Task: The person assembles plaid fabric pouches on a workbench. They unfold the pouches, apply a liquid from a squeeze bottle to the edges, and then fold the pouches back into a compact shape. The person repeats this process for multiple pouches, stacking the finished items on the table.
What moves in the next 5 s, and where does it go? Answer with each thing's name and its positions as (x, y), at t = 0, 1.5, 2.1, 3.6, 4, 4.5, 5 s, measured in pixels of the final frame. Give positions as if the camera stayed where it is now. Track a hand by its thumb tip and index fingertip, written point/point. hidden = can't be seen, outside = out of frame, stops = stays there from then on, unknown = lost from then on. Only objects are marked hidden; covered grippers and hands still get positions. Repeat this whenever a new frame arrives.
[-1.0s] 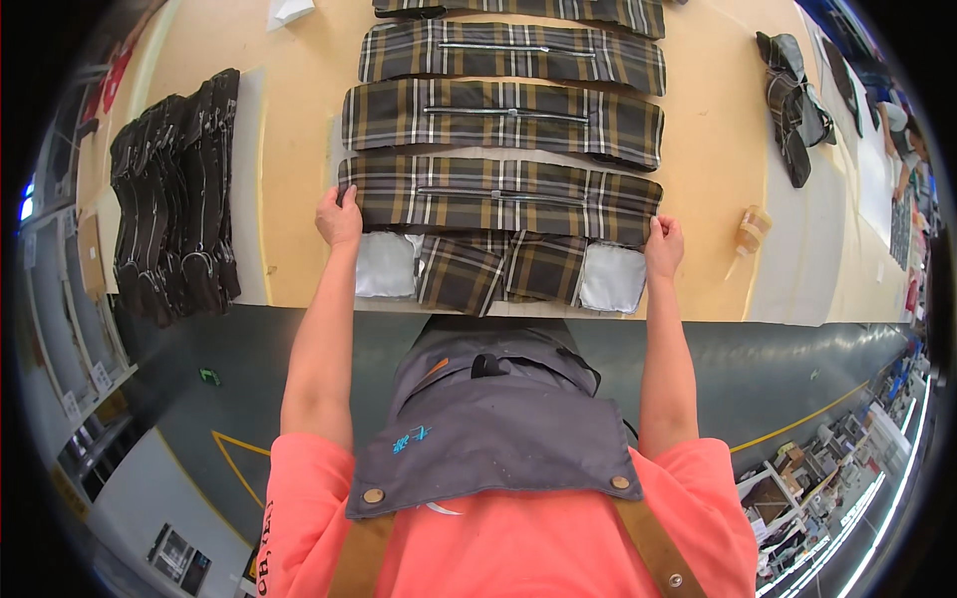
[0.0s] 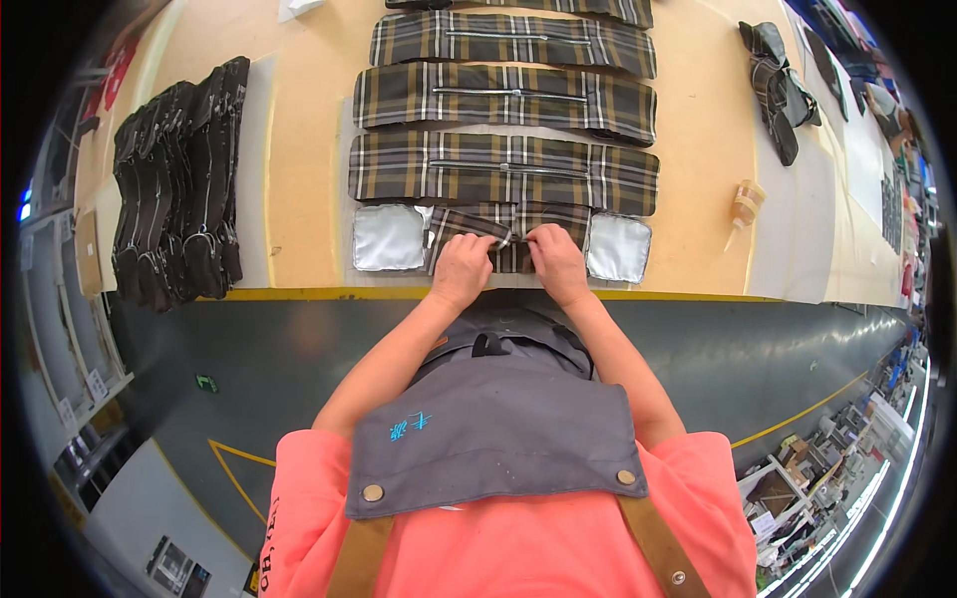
plaid zippered fabric pouch: (523, 4) (523, 4) (523, 4) (520, 3) (510, 59) (513, 46) (503, 110)
left hand: (482, 255)/(489, 239) (432, 188)/(399, 155) (425, 113)/(395, 85) outside/(357, 1) (381, 54)/(349, 62) (349, 40)/(348, 46) (366, 106)/(354, 115)
right hand: (535, 244)/(537, 234) (581, 206)/(599, 171) (576, 131)/(592, 99) (673, 18)/(668, 22) (654, 61)/(655, 62) (664, 56)/(660, 60) (648, 112)/(647, 118)

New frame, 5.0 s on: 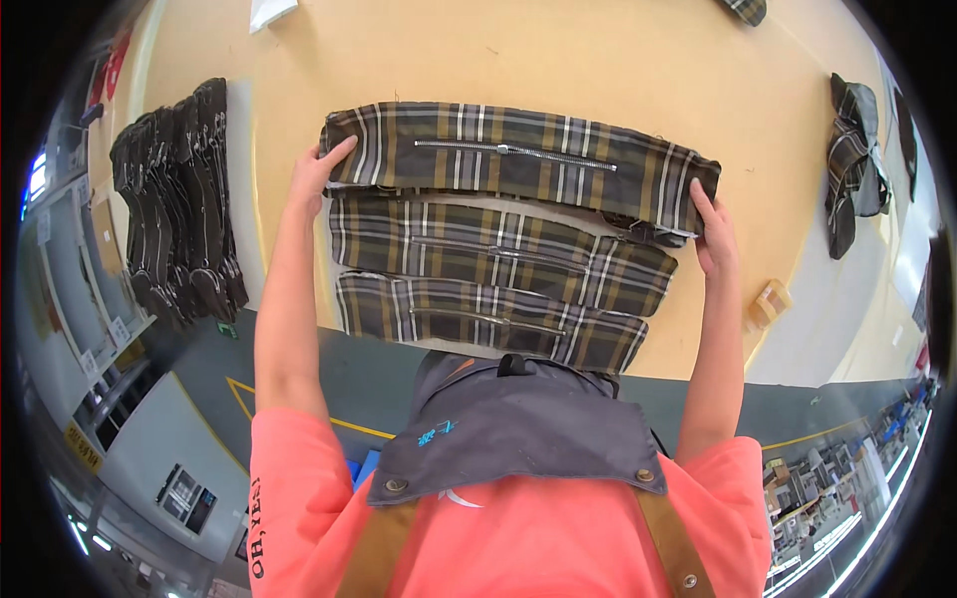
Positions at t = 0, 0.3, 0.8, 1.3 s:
plaid zippered fabric pouch: (513, 152) (519, 153) (506, 218) (502, 241)
left hand: (353, 140)/(345, 141) (332, 148)/(331, 147) (354, 202)/(345, 200) (321, 244)/(321, 233)
right hand: (691, 186)/(689, 184) (710, 203)/(707, 192) (669, 264)/(669, 253) (685, 312)/(685, 291)

